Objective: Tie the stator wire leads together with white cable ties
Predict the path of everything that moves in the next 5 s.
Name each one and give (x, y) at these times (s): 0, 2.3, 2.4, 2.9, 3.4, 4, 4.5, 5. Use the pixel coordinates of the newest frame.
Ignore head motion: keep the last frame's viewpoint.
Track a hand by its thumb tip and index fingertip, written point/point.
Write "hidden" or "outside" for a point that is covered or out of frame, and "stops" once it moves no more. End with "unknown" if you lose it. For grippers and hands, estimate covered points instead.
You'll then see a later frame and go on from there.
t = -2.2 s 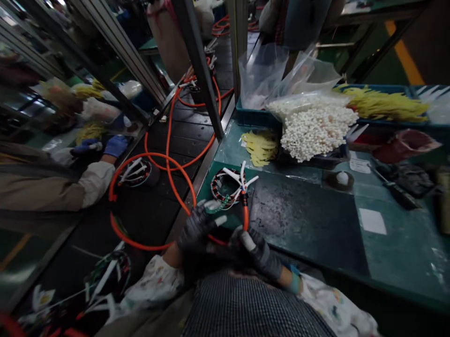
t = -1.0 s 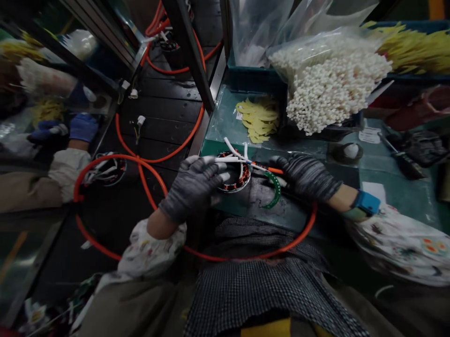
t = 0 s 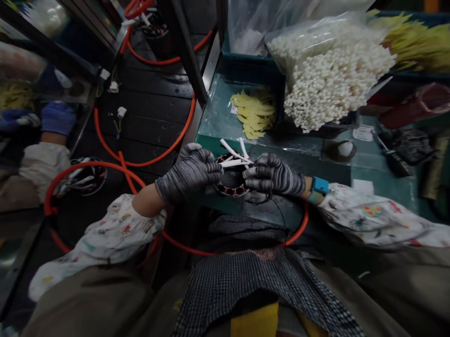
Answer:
stator with white leads and orange cable: (232, 176) hidden (232, 174) (235, 175) (231, 173) (234, 178) (232, 190) (243, 189)
yellow curved insulation strip: hidden hidden (240, 133) (243, 186) hidden hidden hidden hidden
left hand: (224, 188)/(216, 181) (236, 115)/(235, 111) (235, 140)/(234, 135) (237, 192)/(238, 187) (216, 196)/(219, 197) (233, 210)/(244, 159) (228, 215)/(227, 168) (239, 213)/(244, 172)

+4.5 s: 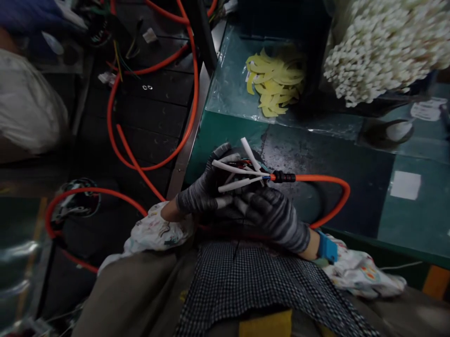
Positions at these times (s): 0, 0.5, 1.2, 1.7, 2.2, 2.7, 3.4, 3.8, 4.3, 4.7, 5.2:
stator with white leads and orange cable: (241, 178) (254, 178) (270, 175) (274, 170) (249, 152) (249, 152) (251, 154) (253, 152) (252, 153) (251, 152) (252, 149)
white cable tie: hidden hidden hidden hidden hidden hidden (286, 180) (264, 184) hidden hidden hidden
left hand: (235, 205)/(236, 152) (248, 204)/(258, 159) (268, 193)/(271, 154) (269, 190)/(278, 148) (246, 164)/(251, 154) (232, 178)/(252, 174) (261, 175)/(254, 172) (259, 178)/(255, 174) (260, 176)/(257, 171) (260, 177)/(253, 175) (259, 178)/(262, 171)
right hand: (242, 208)/(228, 203) (260, 182)/(265, 151) unknown

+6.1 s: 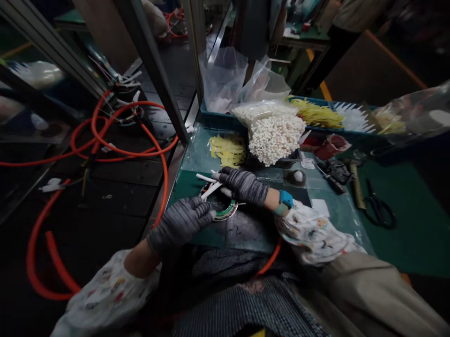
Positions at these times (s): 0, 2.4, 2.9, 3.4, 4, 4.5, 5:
white cable tie: (240, 204) (248, 188) (246, 189) (245, 189) (247, 189) (253, 186) (249, 189)
white cable tie: hidden (238, 231) (228, 201) hidden hidden hidden hidden
left hand: (206, 216)/(214, 214) (222, 223)/(222, 217) (219, 222)/(224, 216) (218, 222)/(220, 217) (217, 221)/(222, 216) (221, 220)/(221, 218) unknown
right hand: (219, 190)/(212, 177) (260, 244)/(247, 244) (222, 217)/(223, 208) (223, 210)/(220, 207) (222, 226)/(218, 222) (219, 196)/(214, 198) (298, 174)/(304, 171)

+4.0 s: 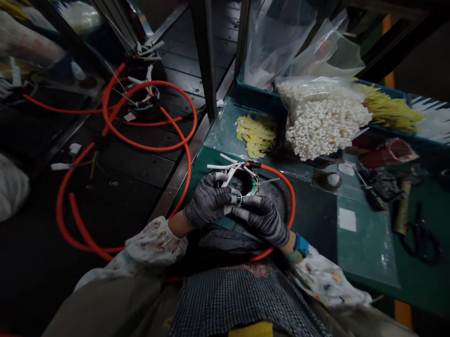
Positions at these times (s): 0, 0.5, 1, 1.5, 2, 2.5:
stator with white leads and orange cable: (240, 183) (233, 183) (236, 184) (240, 184) (243, 200) (246, 202)
white cable tie: (270, 180) (278, 179) (272, 180) (266, 182) (275, 225) hidden
white cable tie: hidden hidden hidden (231, 203) (239, 242) (245, 247)
small white lump: (333, 179) (333, 179) (333, 178) (348, 187) (257, 230) (264, 229)
right hand: (237, 211)/(232, 206) (240, 181)/(234, 181) (332, 177)/(340, 175) (340, 179)/(340, 179) (251, 229)/(244, 216) (255, 227)/(247, 222)

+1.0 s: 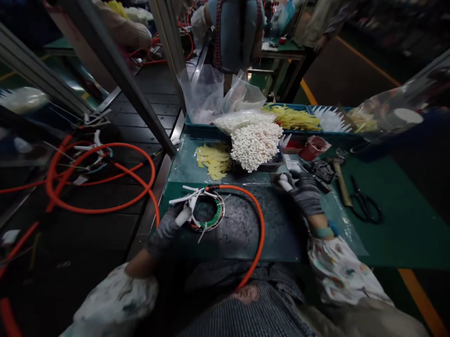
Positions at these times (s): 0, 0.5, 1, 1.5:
stator with white leads and orange cable: (204, 211) (208, 210) (212, 225) (215, 226)
white cable tie: (234, 198) (230, 201) (244, 240) hidden
white cable tie: hidden (204, 231) (216, 271) (221, 274)
small white lump: (284, 179) (292, 184) (231, 250) (235, 247)
right hand: (282, 178)/(289, 175) (285, 179)/(287, 179) (228, 252)/(219, 241) (229, 249)/(222, 246)

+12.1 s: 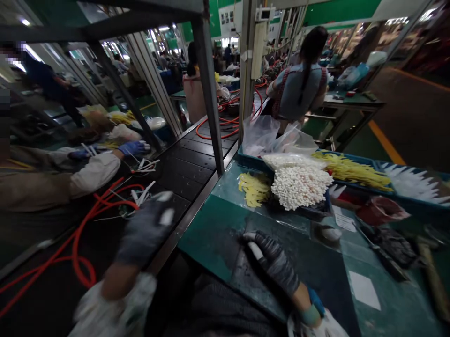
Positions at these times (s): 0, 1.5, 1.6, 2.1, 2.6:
right hand: (250, 243)/(243, 238) (257, 237)/(254, 229) (258, 237)/(255, 229) (257, 238)/(252, 222) (255, 237)/(252, 218)

